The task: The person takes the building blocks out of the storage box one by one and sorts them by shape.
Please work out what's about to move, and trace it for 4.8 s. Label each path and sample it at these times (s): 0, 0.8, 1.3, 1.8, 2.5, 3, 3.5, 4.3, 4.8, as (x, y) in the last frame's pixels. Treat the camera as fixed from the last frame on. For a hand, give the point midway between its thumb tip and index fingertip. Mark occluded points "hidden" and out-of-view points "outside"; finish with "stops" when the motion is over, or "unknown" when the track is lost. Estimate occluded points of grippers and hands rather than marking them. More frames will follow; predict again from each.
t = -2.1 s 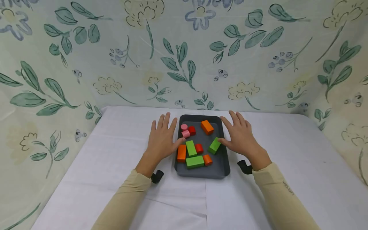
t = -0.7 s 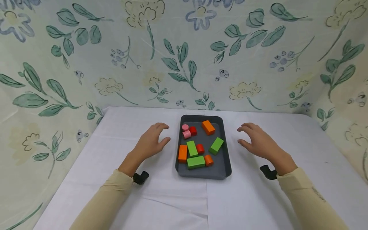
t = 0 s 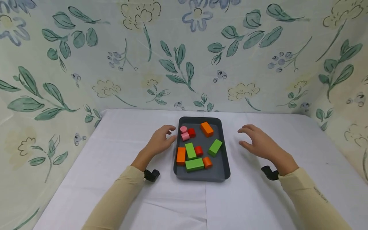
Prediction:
orange rectangular block: (207, 129) (207, 129) (207, 129) (207, 129) (207, 129) (206, 129) (205, 130) (213, 122) (236, 129)
right hand: (243, 139) (238, 139) (236, 140) (236, 137) (212, 128) (208, 126) (207, 129) (215, 122) (238, 128)

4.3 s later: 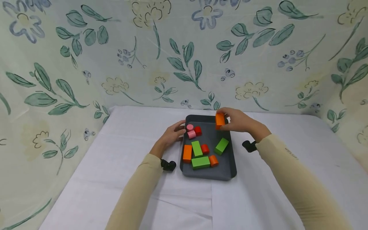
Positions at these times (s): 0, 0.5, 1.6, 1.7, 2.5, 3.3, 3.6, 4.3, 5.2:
orange rectangular block: (220, 121) (244, 128) (240, 132) (240, 132) (237, 133) stops
right hand: (222, 121) (245, 127) (242, 132) (242, 132) (239, 133) (239, 129) (238, 130) (222, 143) (222, 146)

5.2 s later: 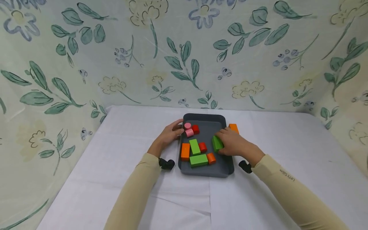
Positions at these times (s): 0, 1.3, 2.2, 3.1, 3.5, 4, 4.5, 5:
green rectangular block: (217, 144) (258, 129) (244, 131) (241, 131) stops
right hand: (219, 144) (260, 129) (246, 130) (242, 131) (242, 131) (241, 131) (241, 130) (236, 125)

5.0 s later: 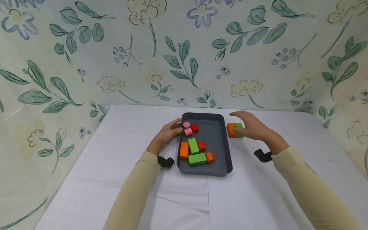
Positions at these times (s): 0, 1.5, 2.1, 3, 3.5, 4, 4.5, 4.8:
green rectangular block: (197, 159) (196, 161) (197, 161) (207, 147) (225, 141) (250, 138) (259, 136) (258, 133)
right hand: (234, 124) (199, 162) (199, 163) (207, 147) (229, 142) (254, 139) (262, 136) (261, 134)

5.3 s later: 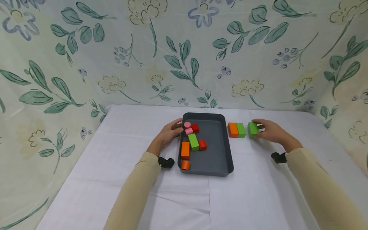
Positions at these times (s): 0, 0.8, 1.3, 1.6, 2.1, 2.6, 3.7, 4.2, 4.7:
right hand: (256, 129) (251, 130) (250, 130) (250, 130) (252, 118) (229, 119) (189, 145) (188, 151) (187, 150)

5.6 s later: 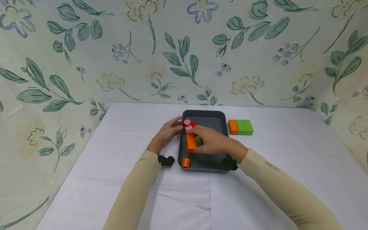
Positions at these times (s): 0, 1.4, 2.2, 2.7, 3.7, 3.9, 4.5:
orange rectangular block: (191, 142) (262, 128) (263, 127) (258, 127) (255, 127) (256, 128) (256, 134)
right hand: (192, 142) (264, 128) (265, 127) (262, 126) (258, 126) (258, 125) (235, 120)

